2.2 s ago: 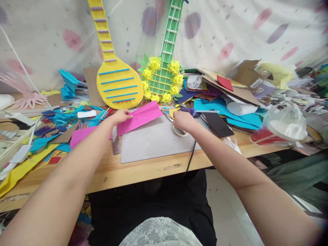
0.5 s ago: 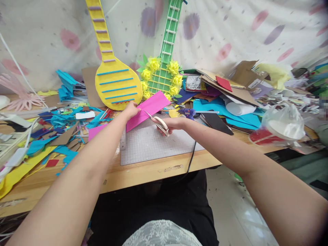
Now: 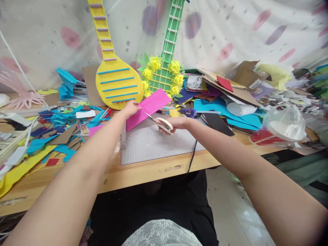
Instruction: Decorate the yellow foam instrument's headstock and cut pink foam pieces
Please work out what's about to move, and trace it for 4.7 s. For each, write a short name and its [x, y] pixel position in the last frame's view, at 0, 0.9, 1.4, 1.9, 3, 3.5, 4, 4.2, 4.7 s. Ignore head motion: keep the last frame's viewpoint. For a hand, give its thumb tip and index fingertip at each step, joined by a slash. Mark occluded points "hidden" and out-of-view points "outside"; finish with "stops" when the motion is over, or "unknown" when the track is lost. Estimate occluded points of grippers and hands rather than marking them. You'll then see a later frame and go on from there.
long pink foam strip: [136, 118] [126, 36] [118, 135] [125, 136] [128, 139] [128, 139] [127, 139] stops
white-handled scissors: [160, 123] [170, 113] [174, 117] [164, 124] [161, 122] stops
left hand: [143, 109]/[140, 105] [120, 16]/[120, 11] [133, 115]/[130, 112] [135, 115]/[134, 114] [138, 117]/[138, 114] [138, 117]/[139, 114] [137, 118]/[138, 115] stops
right hand: [154, 120]/[161, 130] [167, 110]/[166, 118] [168, 113]/[171, 122] [156, 126]/[164, 132] [155, 123]/[160, 130] [155, 122]/[160, 129] [156, 123]/[162, 127] stops

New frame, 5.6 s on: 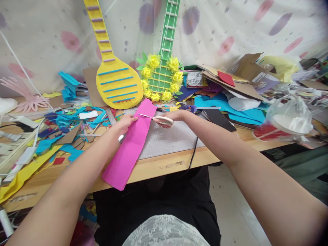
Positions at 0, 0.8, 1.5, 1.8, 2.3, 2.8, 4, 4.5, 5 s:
long pink foam strip: [131, 144] [131, 144] [131, 145] [132, 146] [132, 146] [108, 145] [113, 139] [121, 137] [126, 138]
short pink foam piece: hidden hidden hidden hidden hidden [147, 111] [146, 110] [153, 98] [147, 130]
white-handled scissors: [158, 120] [158, 120] [157, 119] [155, 119] [154, 119] [169, 122] [179, 122] stops
left hand: [141, 119]/[141, 118] [140, 120]/[141, 118] [140, 119]/[142, 119] [141, 119]/[142, 118] [141, 119]/[142, 119] [124, 114]/[125, 110] [146, 128]/[149, 123] [154, 126]/[157, 121] [125, 110]/[128, 108]
right hand: [151, 121]/[160, 126] [153, 123]/[161, 125] [151, 122]/[159, 126] [148, 121]/[157, 126] [148, 123]/[156, 123] [164, 125]/[171, 123] [151, 115]/[154, 109] [166, 101]/[162, 97] [156, 126]/[152, 124]

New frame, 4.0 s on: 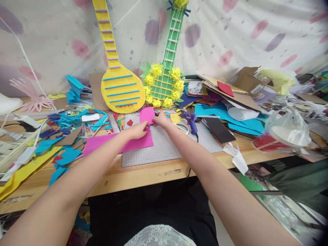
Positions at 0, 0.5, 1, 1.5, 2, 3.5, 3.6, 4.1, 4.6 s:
long pink foam strip: [114, 142] [122, 141] [126, 142] [122, 141] stops
short pink foam piece: [147, 115] [155, 104] [147, 135] [152, 138] stops
left hand: [147, 133]/[149, 128] [154, 131]/[158, 127] [127, 115]/[130, 113] [147, 137]/[148, 129] [146, 138]/[148, 131] unknown
right hand: [152, 120]/[156, 115] [167, 108]/[164, 104] [157, 132]/[153, 129] [155, 131]/[151, 126] [156, 130]/[154, 125] [157, 128]/[155, 126] [157, 129]/[154, 126] [157, 128]/[155, 126] [159, 126]/[155, 123]

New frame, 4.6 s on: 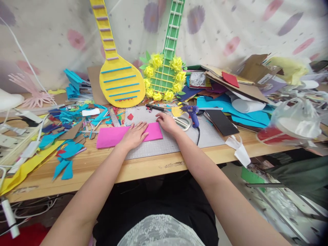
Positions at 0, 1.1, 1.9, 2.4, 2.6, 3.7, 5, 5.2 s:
long pink foam strip: [122, 135] [122, 135] [122, 135] [127, 135] [127, 134] [134, 131] [132, 129] [132, 129]
short pink foam piece: [152, 132] [153, 132] [152, 132] [147, 129] [147, 126] [151, 121] [155, 121] [155, 121]
left hand: [148, 133]/[148, 125] [148, 134]/[148, 124] [148, 134]/[148, 124] [144, 124]/[144, 124] [144, 123]/[141, 121] [140, 119]/[140, 114] [156, 128]/[148, 117] [156, 127]/[148, 117]
right hand: [159, 120]/[155, 117] [153, 121]/[155, 120] [152, 124]/[153, 121] [151, 117]/[150, 113] [151, 114]/[151, 110] [156, 120]/[160, 112] [170, 116]/[172, 113] [174, 120]/[174, 118]

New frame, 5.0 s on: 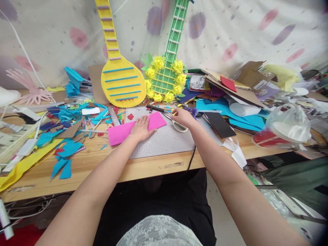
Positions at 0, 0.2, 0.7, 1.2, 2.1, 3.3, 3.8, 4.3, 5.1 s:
long pink foam strip: [132, 129] [132, 129] [132, 129] [132, 129] [124, 130] [124, 130] [117, 131] stops
short pink foam piece: [155, 122] [156, 122] [156, 122] [156, 122] [148, 125] [155, 121] stops
black utility knife: [157, 108] [157, 108] [156, 107] [166, 100] [154, 119] [145, 118] [147, 117] [149, 117] [152, 116]
metal ruler: [114, 117] [114, 117] [114, 117] [114, 117] [114, 117] [114, 117] [106, 106] [98, 97] [139, 132]
left hand: [156, 129]/[148, 118] [156, 128]/[148, 118] [156, 129]/[150, 118] [156, 129]/[150, 118] [146, 127]/[145, 117] [142, 126]/[140, 118] unknown
right hand: [170, 117]/[172, 114] [174, 121]/[174, 119] [162, 110]/[161, 110] [161, 107]/[160, 106] [153, 121]/[150, 114] [141, 119]/[142, 112] stops

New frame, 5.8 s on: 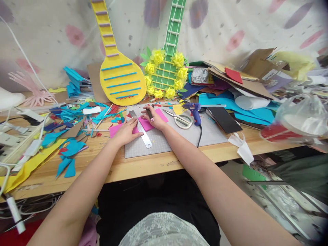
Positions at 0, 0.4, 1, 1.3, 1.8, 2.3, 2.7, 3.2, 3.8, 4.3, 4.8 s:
black utility knife: [150, 114] [149, 115] [145, 122] [144, 123] [144, 125] [144, 124] [144, 125] [153, 111] [148, 121] [149, 111] [149, 111]
right hand: [143, 115]/[143, 109] [142, 118]/[141, 110] [142, 123]/[137, 116] [142, 125]/[137, 117] [142, 126]/[137, 119] [142, 125]/[137, 119] [142, 125]/[137, 119] [145, 111]/[146, 107] [148, 122]/[142, 116] [141, 111]/[141, 114] [142, 112]/[144, 114]

